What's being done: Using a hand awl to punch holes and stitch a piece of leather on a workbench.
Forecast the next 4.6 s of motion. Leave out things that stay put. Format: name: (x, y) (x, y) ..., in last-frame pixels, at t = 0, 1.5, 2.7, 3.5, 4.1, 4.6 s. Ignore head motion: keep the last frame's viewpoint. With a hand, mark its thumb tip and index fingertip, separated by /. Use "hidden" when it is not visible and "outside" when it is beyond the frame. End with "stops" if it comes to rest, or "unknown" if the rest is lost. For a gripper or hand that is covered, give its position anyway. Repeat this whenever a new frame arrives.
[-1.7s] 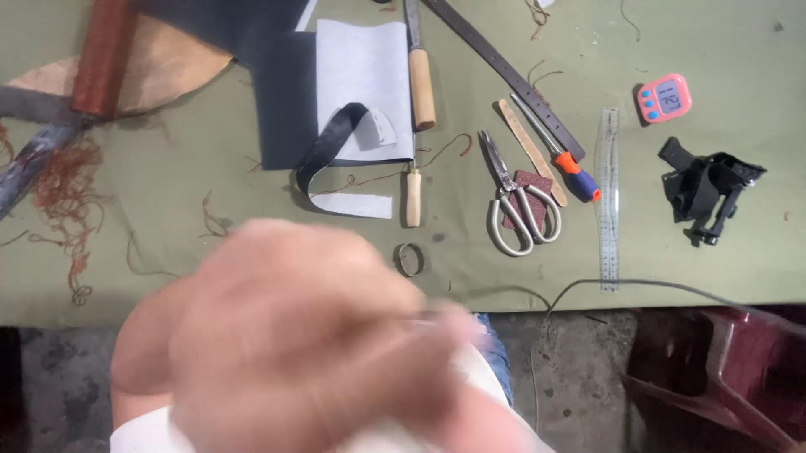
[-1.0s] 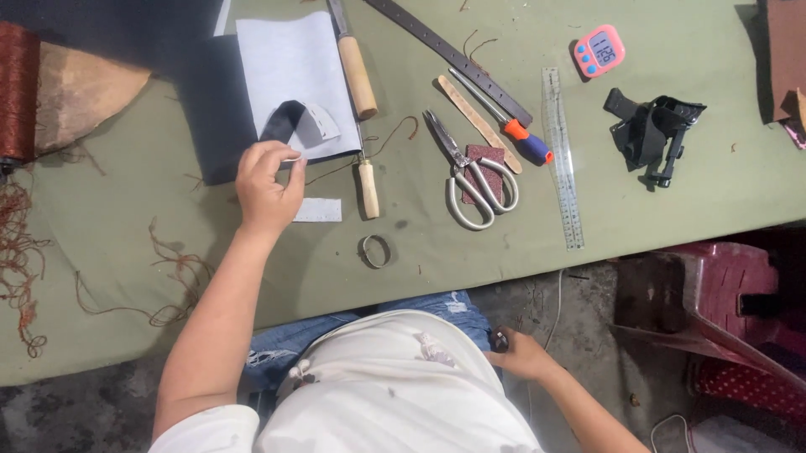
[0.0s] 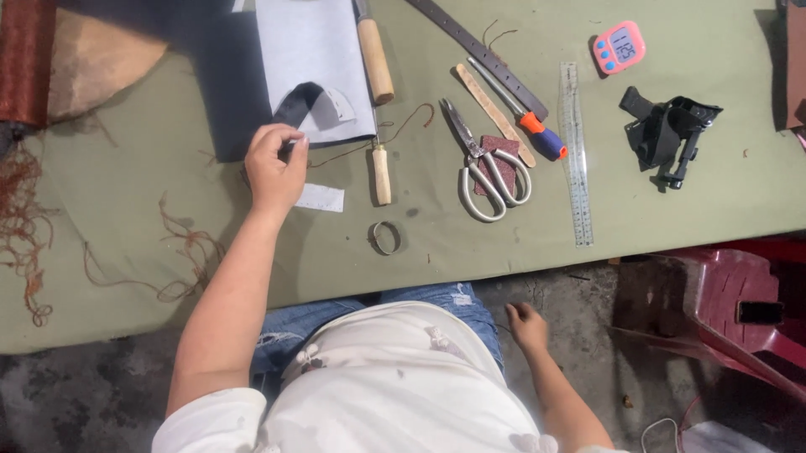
black leather strip with grey backing: (292, 116) (273, 108) (292, 112) (313, 125) stops
small wooden-handled awl: (380, 164) (446, 147) (631, 173) (354, 147) (351, 156) (340, 163)
brown stitching thread: (413, 115) (415, 118) (397, 154) stops
left hand: (302, 140)/(301, 138) (268, 113)/(251, 114) (291, 121)/(288, 111) (333, 158)/(335, 147) (292, 132)/(301, 123) (294, 133)/(303, 125)
right hand: (508, 303)/(511, 307) (454, 170)/(444, 147) (594, 181)/(596, 173) (341, 165)/(344, 154) (354, 164)/(349, 156) (344, 173)/(342, 157)

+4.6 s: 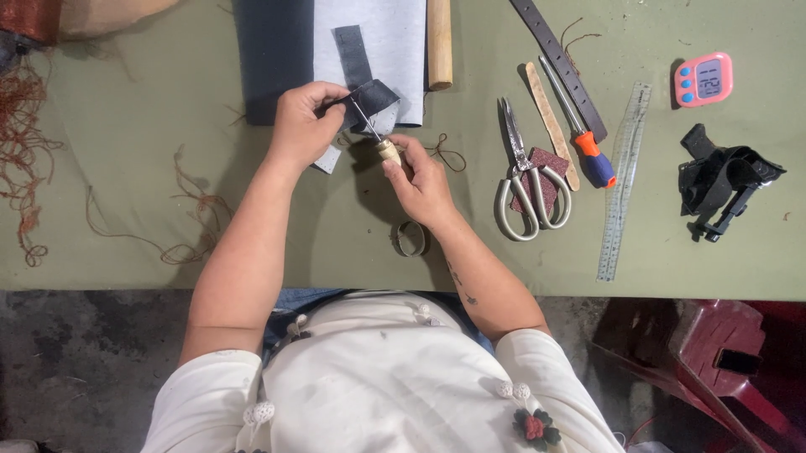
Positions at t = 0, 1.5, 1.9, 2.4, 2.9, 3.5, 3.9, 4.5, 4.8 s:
small wooden-handled awl: (385, 150) (413, 150) stops
right hand: (388, 162)/(388, 142) (493, 361)/(493, 350) (486, 373)/(496, 362) (468, 388)/(501, 348) (479, 379)/(495, 353) (469, 381)/(486, 350) (471, 379)/(483, 341) (489, 374)/(495, 363) (499, 384)/(497, 377)

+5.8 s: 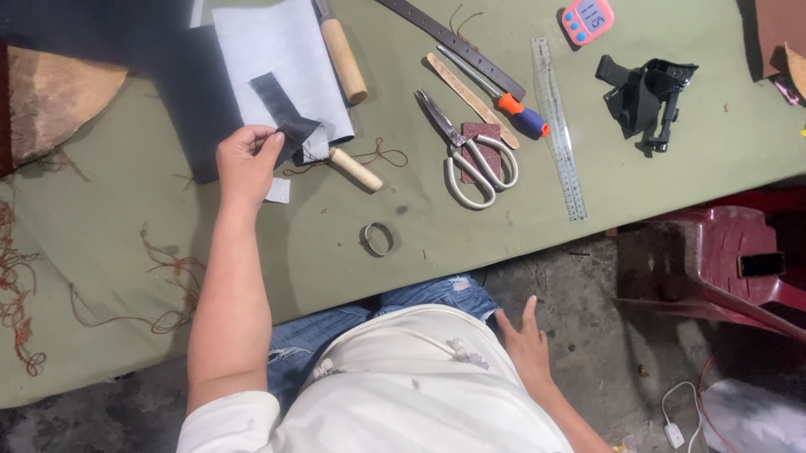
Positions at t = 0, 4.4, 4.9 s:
black leather strip with grey backing: (296, 127) (317, 180) (313, 177)
left hand: (279, 135)/(280, 135) (295, 134)/(296, 135) (288, 132)/(291, 138)

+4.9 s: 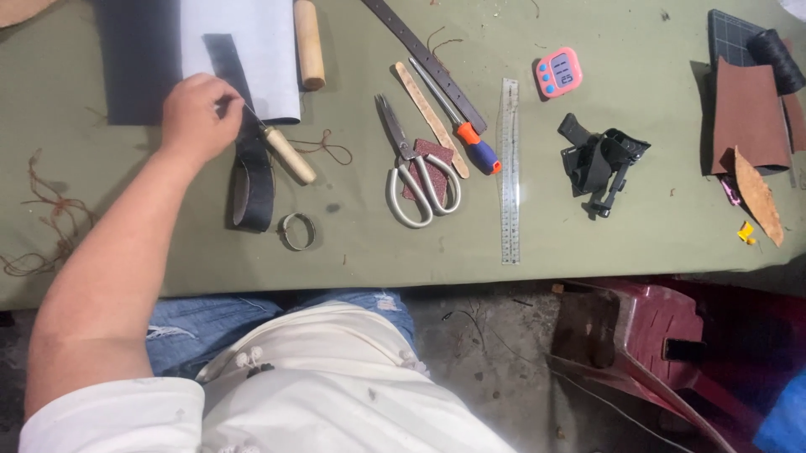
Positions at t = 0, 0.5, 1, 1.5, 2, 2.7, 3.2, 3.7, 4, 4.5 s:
black leather strip with grey backing: (252, 151) (247, 156) (245, 162) (239, 146) (153, 51) (264, 89) (289, 109) (246, 93) (238, 95) (238, 96)
small wooden-handled awl: (280, 143) (280, 143) (280, 143) (280, 143) (333, 119) (367, 95) (370, 97) (349, 119) (268, 128) (267, 127)
left hand: (235, 98)/(238, 106) (244, 128)/(254, 96) (221, 138)/(247, 139) (235, 129)/(251, 129) (166, 43)/(149, 42) (226, 91)/(221, 77) (272, 124)/(275, 127) (236, 102)/(242, 93) (227, 99)/(237, 86) (225, 98)/(236, 86)

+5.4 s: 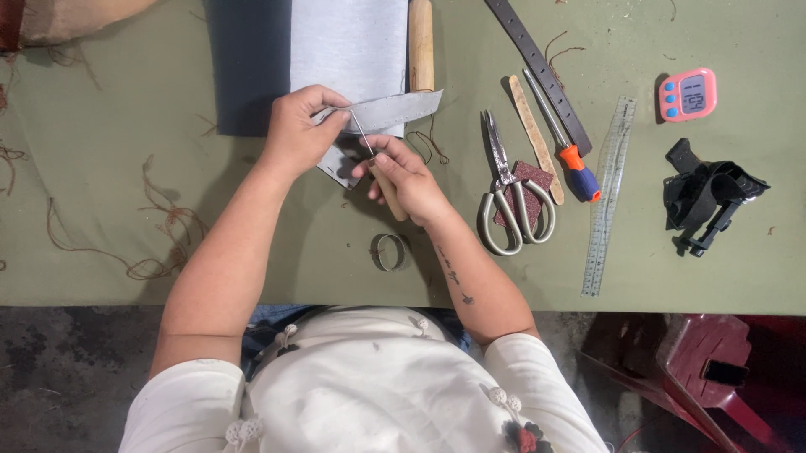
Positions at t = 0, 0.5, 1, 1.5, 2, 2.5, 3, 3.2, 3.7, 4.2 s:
black leather strip with grey backing: (358, 118) (364, 123) (381, 124) (378, 128) (379, 130) (345, 149) (375, 123) (371, 126) (378, 126) (378, 126)
small wooden-handled awl: (382, 179) (382, 176) (383, 151) (377, 148) (375, 157) (373, 159) (385, 143) stops
brown stitching thread: (431, 140) (431, 140) (431, 140) (432, 128) (428, 136) (394, 140) (455, 120) stops
left hand: (342, 114)/(350, 105) (351, 121)/(357, 126) (369, 131)/(362, 124) (361, 121)/(361, 122) (324, 103)/(309, 88) (474, 41)/(485, 15) (368, 143)/(369, 106) (364, 134)/(368, 112) (372, 132)/(371, 121) (370, 130)/(369, 127)
right hand: (380, 157)/(363, 140) (386, 149)/(368, 138) (375, 155)/(374, 136) (372, 156)/(366, 139) (368, 160)/(359, 146) (364, 160)/(355, 146) (383, 147)/(374, 133) (384, 149)/(374, 135) stops

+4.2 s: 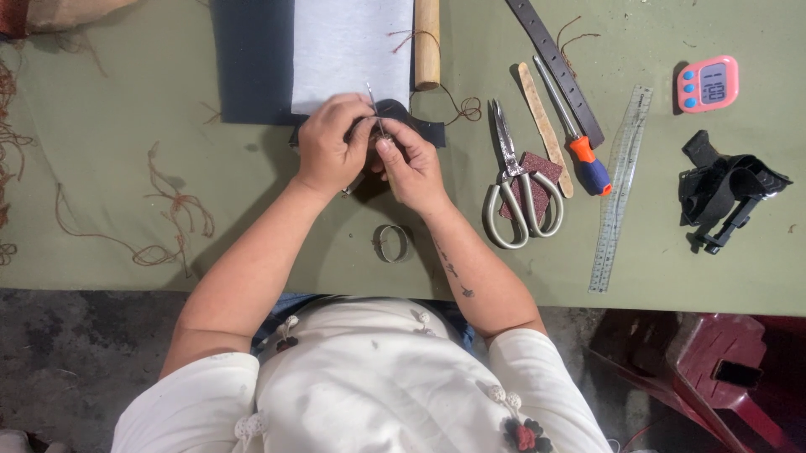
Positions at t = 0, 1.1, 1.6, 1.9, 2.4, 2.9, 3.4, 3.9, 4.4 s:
black leather strip with grey backing: (380, 113) (362, 109) (362, 113) (360, 116) (364, 112) (364, 109) (361, 114) (364, 118) (366, 110)
small wooden-handled awl: (383, 133) (384, 147) (387, 149) (380, 149) (377, 142) (373, 142) (374, 144) (378, 149) (392, 135)
brown stitching thread: (458, 108) (427, 109) (424, 111) (423, 114) (424, 117) (424, 115) (424, 116) (425, 119) (424, 108)
left hand: (372, 117)/(371, 114) (349, 99)/(350, 102) (349, 99)/(348, 107) (348, 103)/(346, 105) (351, 103)/(355, 106) (348, 100)/(349, 102) (346, 107)/(350, 111) (356, 118)/(361, 117) (352, 110)/(358, 102)
right hand: (383, 142)/(376, 124) (379, 152)/(376, 126) (382, 153)/(376, 132) (385, 152)/(370, 145) (381, 153)/(368, 126) (379, 152)/(368, 120) (382, 155)/(368, 126) (383, 159)/(368, 136) (386, 142)/(383, 118)

